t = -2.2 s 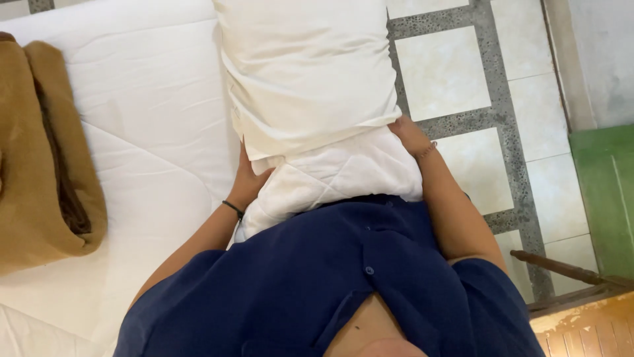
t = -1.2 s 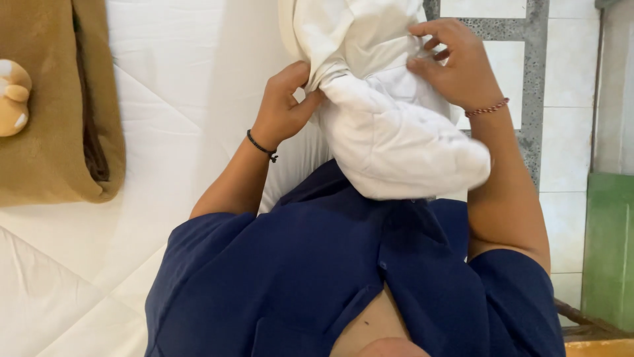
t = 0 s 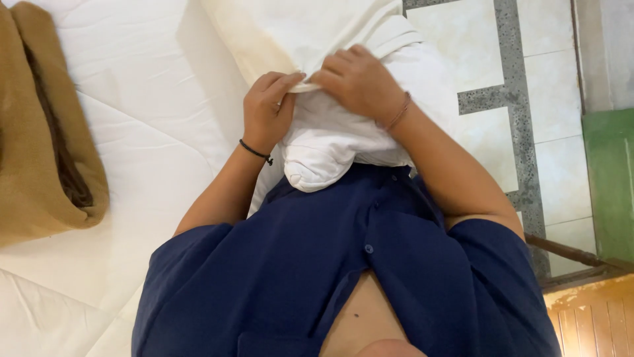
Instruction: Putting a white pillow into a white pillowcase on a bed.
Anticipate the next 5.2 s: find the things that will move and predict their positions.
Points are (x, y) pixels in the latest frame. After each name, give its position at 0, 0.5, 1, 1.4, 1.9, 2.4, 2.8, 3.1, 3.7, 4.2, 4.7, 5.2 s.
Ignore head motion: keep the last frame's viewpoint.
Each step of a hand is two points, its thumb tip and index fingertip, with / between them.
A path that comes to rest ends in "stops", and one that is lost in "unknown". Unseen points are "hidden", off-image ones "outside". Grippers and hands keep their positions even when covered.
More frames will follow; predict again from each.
white pillowcase: (302, 35) (298, 59) (303, 54) (284, 20) (272, 3) (280, 4) (286, 8) (285, 10) (287, 2) (286, 1) outside outside
white quilted pillow: (342, 134) (329, 152) (334, 154) (348, 128) (338, 119) (344, 125) (344, 124) (347, 122) (348, 117) (348, 118) (350, 113) (349, 113)
left hand: (291, 91)/(302, 74) (210, 100)/(212, 90) (307, 25)/outside (312, 33)/outside (319, 53)/(309, 20) (321, 56)/(313, 24) (321, 53)/(312, 21) (321, 53)/(313, 21) (320, 49)/(312, 16) (322, 49)/(313, 16) (319, 45)/(310, 11) (319, 45)/(310, 12)
right hand: (323, 85)/(321, 78) (372, 109)/(368, 104) (358, 114)/(350, 104) outside outside outside outside outside outside outside outside outside

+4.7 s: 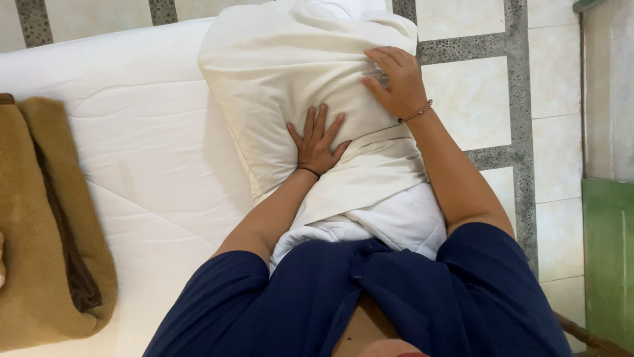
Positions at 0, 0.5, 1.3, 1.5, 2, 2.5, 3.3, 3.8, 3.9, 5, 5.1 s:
white pillowcase: (317, 99) (316, 101) (312, 101) (305, 101) (320, 113) (328, 142) (329, 125) (331, 130) (332, 131) (332, 130) (327, 133)
white quilted pillow: (376, 220) (376, 219) (374, 218) (374, 219) (363, 230) (360, 252) (363, 242) stops
left hand: (348, 145)/(343, 116) (348, 145)/(342, 117) (348, 144)/(341, 116) (347, 144)/(340, 116) (348, 139)/(335, 107) (250, 91)/(249, 78) (220, 79)/(219, 81) (227, 114)/(226, 116) (230, 125)/(230, 128) (236, 140)/(236, 142) (236, 150)/(236, 153)
right hand: (365, 79)/(369, 52) (353, 79)/(355, 78) (332, 94)/(332, 74) (314, 92)/(309, 77) (313, 143)/(306, 112) (328, 180)/(320, 138) (331, 183)/(321, 141) stops

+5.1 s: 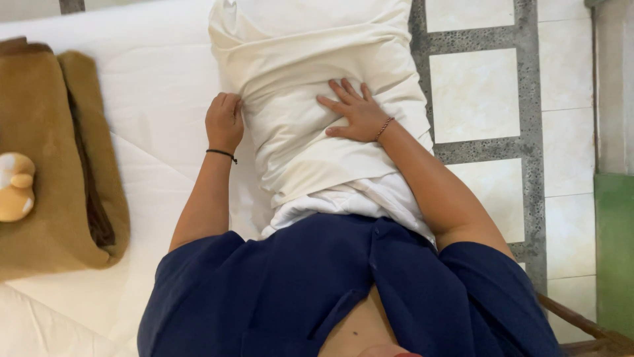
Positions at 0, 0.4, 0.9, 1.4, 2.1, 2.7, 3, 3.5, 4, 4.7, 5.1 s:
white pillowcase: (322, 87) (318, 116) (322, 124) (325, 95) (320, 81) (319, 81) (321, 80) (319, 79) (322, 81) (327, 78) (328, 80)
white quilted pillow: (352, 196) (343, 203) (344, 202) (350, 193) (355, 189) (355, 187) (351, 186) (351, 187) (350, 186) (358, 184) (356, 184)
left hand: (238, 100)/(238, 103) (240, 133)/(238, 133) (257, 110)/(256, 110) (220, 38)/(212, 35) (228, 65)/(230, 76) (238, 87)/(238, 95) (246, 80)/(242, 78) (269, 97)/(269, 96) (293, 35)/(298, 22) (307, 47)/(300, 14) (308, 37)/(300, 5)
right hand: (328, 137)/(319, 99) (326, 133)/(317, 94) (327, 134)/(318, 97) (326, 127)/(319, 90) (327, 128)/(319, 92) (328, 127)/(320, 91) (327, 125)/(319, 89) (327, 125)/(319, 89) (339, 93)/(339, 91) (342, 116)/(344, 101) (345, 120)/(351, 117)

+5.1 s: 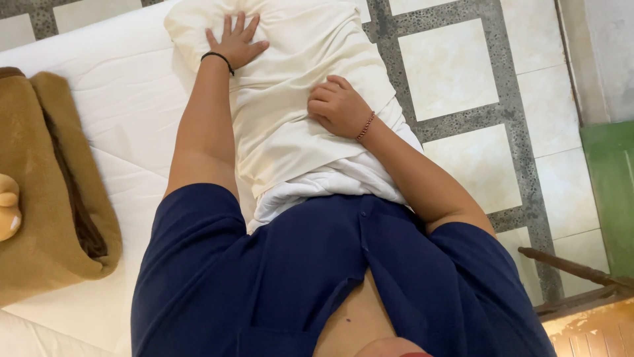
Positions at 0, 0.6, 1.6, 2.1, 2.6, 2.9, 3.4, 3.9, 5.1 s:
white pillowcase: (292, 81) (306, 89) (341, 146) (342, 125) (343, 103) (335, 88) (323, 106) (322, 124) (257, 55)
white quilted pillow: (337, 178) (333, 186) hidden hidden hidden (359, 183) (355, 199) (341, 224) (382, 176)
left hand: (268, 45)/(257, 16) (269, 39)/(258, 1) unknown
right hand: (311, 116)/(316, 113) (330, 183)/(326, 151) (359, 193)/(368, 193) (420, 124)/(413, 115) (430, 163)/(429, 162) (422, 168)/(429, 159) (394, 167)/(396, 151) (386, 211)/(389, 205) (315, 160)/(290, 117)

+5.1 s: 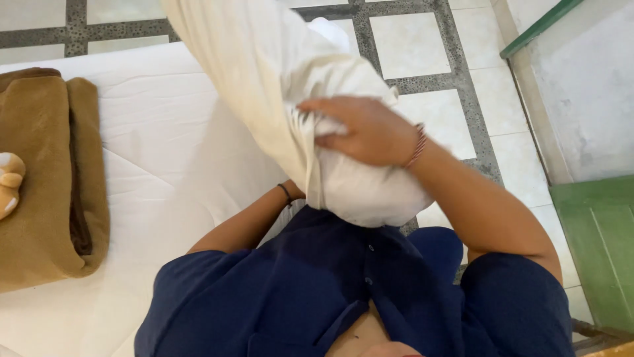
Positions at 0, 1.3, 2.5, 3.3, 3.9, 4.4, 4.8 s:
white pillowcase: (272, 74) (300, 112) (316, 159) (298, 112) (299, 115) (298, 117) (300, 121)
white quilted pillow: (371, 188) (307, 191) hidden (306, 139) stops
left hand: (296, 151)/(311, 145) (272, 162)/(265, 145) unknown
right hand: (316, 148)/(299, 110) (315, 150)/(318, 145) (384, 237)/(366, 222) (344, 76)/(344, 74) (348, 74)/(350, 75) (359, 86)/(354, 80) (368, 100)/(366, 101)

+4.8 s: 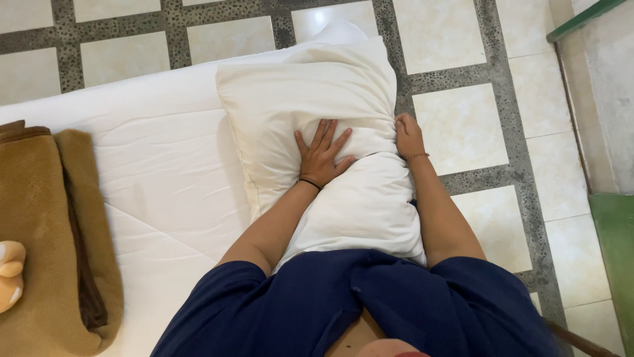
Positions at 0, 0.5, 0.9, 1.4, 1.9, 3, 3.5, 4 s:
white pillowcase: (322, 149) (318, 152) (321, 156) (320, 153) (321, 178) (318, 162) (315, 163) (317, 158)
white quilted pillow: (332, 174) (328, 175) (332, 179) (327, 178) (324, 206) (325, 191) (322, 190) (326, 186)
left hand: (354, 159)/(349, 130) (353, 157)/(347, 127) (353, 158)/(345, 129) (347, 152)/(344, 122) (253, 106)/(243, 106) (228, 130)/(230, 129) (238, 186)/(239, 184) (251, 140)/(248, 142)
right hand: (398, 122)/(395, 123) (359, 114)/(358, 100) (347, 134)/(349, 132) (320, 196)/(313, 161) (320, 198)/(314, 163) (324, 197)/(317, 163) stops

